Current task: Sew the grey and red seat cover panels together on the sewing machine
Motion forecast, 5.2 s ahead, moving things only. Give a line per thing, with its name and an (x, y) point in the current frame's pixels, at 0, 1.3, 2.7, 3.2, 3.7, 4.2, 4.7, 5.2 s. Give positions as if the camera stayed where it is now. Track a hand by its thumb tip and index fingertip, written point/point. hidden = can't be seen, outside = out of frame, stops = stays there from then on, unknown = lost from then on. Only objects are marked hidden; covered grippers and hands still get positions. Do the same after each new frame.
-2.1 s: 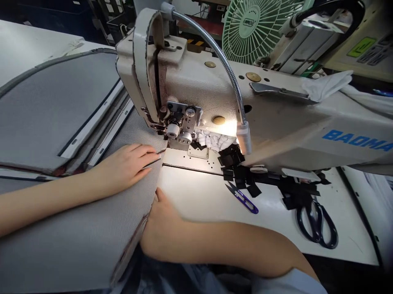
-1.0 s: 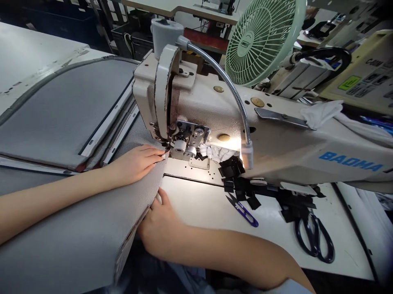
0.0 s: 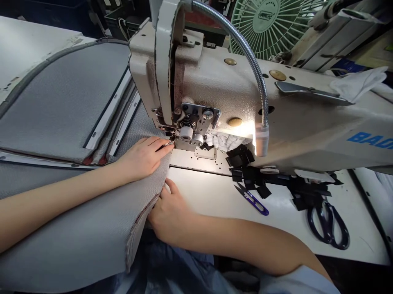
grey and red seat cover: (77, 159) (80, 155) hidden (72, 139) (62, 150) (76, 140) (78, 136) (82, 127)
right hand: (154, 214)/(150, 211) (163, 206)/(163, 210) unknown

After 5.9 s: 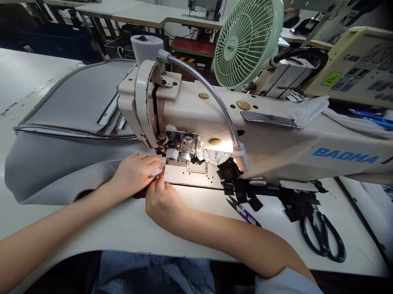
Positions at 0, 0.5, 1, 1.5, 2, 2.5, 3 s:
grey and red seat cover: (77, 137) (81, 140) (78, 140) (73, 135) (75, 133) (74, 129) (77, 132)
left hand: (156, 168)/(158, 165) (143, 185)/(154, 171) (156, 172)/(157, 171) (158, 167)/(160, 163) (159, 161)/(158, 160) stops
right hand: (151, 193)/(151, 183) (153, 191)/(152, 182) (155, 190)/(154, 183) (155, 186)/(153, 182) (154, 182)/(151, 174) (154, 180)/(153, 175) (148, 178)/(148, 170)

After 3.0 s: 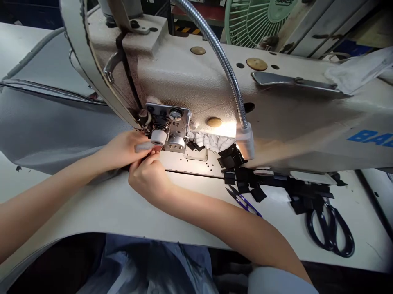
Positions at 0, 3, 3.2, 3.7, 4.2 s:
left hand: (153, 148)/(152, 148) (133, 154)/(152, 153) (134, 157)/(155, 152) (135, 154)/(157, 149) (137, 147)/(157, 149)
right hand: (142, 164)/(143, 156) (148, 179)/(145, 182) (145, 181)/(145, 183) (148, 173)/(146, 174) (150, 176)/(152, 178)

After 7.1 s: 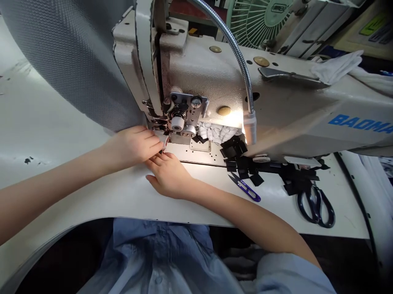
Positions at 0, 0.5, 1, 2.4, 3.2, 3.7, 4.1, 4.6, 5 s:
grey and red seat cover: (74, 57) (70, 61) (68, 59) (77, 52) (94, 44) (93, 38) (106, 41) (18, 79) (37, 160)
left hand: (155, 146)/(156, 150) (156, 147)/(154, 151) (162, 145)/(162, 148) (161, 138)/(162, 142) (160, 134)/(162, 137) (137, 120)/(128, 100) (150, 113)/(150, 120) outside outside
right hand: (148, 176)/(145, 161) (150, 172)/(146, 163) (150, 172)/(150, 167) (157, 159)/(153, 148) (171, 149)/(167, 146) (170, 148)/(163, 146) (169, 149)/(161, 148) (161, 151)/(149, 146) outside

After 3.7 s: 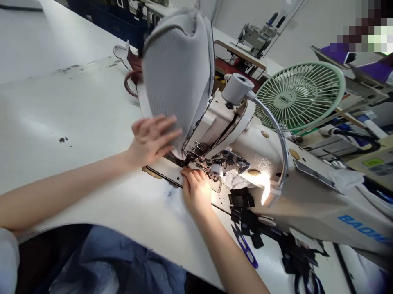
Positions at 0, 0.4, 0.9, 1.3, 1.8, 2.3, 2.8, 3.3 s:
grey and red seat cover: (172, 82) (180, 87) (117, 95) (86, 152) (100, 143) (75, 140) (71, 139) (70, 144)
left hand: (173, 146)/(176, 130) (184, 142)/(179, 146) (44, 108)/(52, 115) (18, 148)/(43, 124) (8, 134)/(15, 134) outside outside (83, 215)/(107, 199)
right hand: (187, 177)/(181, 173) (186, 178)/(179, 174) (182, 179)/(173, 171) (43, 161)/(38, 158) (20, 196)/(6, 179) outside outside (19, 270)/(92, 228)

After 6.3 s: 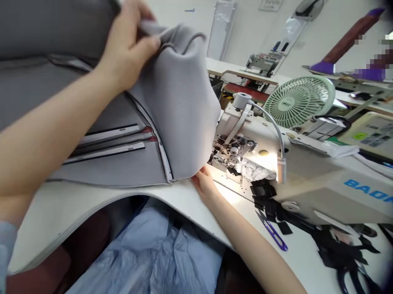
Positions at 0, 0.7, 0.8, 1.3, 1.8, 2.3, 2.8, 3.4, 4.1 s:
grey and red seat cover: (123, 106) (146, 141) (149, 140) (136, 154) (135, 159) (135, 162) (152, 153) (161, 147) (160, 145)
left hand: (156, 55)/(150, 37) (191, 156)/(198, 155) (190, 156)/(192, 156) (180, 163)/(184, 160) (196, 153)/(191, 160) (191, 164)/(187, 164) (205, 151)/(203, 153) (207, 146)/(205, 148) (197, 165)/(197, 168)
right hand: (188, 168)/(191, 163) (196, 157)/(197, 160) (196, 157)/(198, 161) (194, 153)/(186, 155) (187, 161)/(194, 167) (188, 190)/(186, 188) (203, 177)/(197, 170) (206, 172)/(204, 169) (240, 174)/(236, 167)

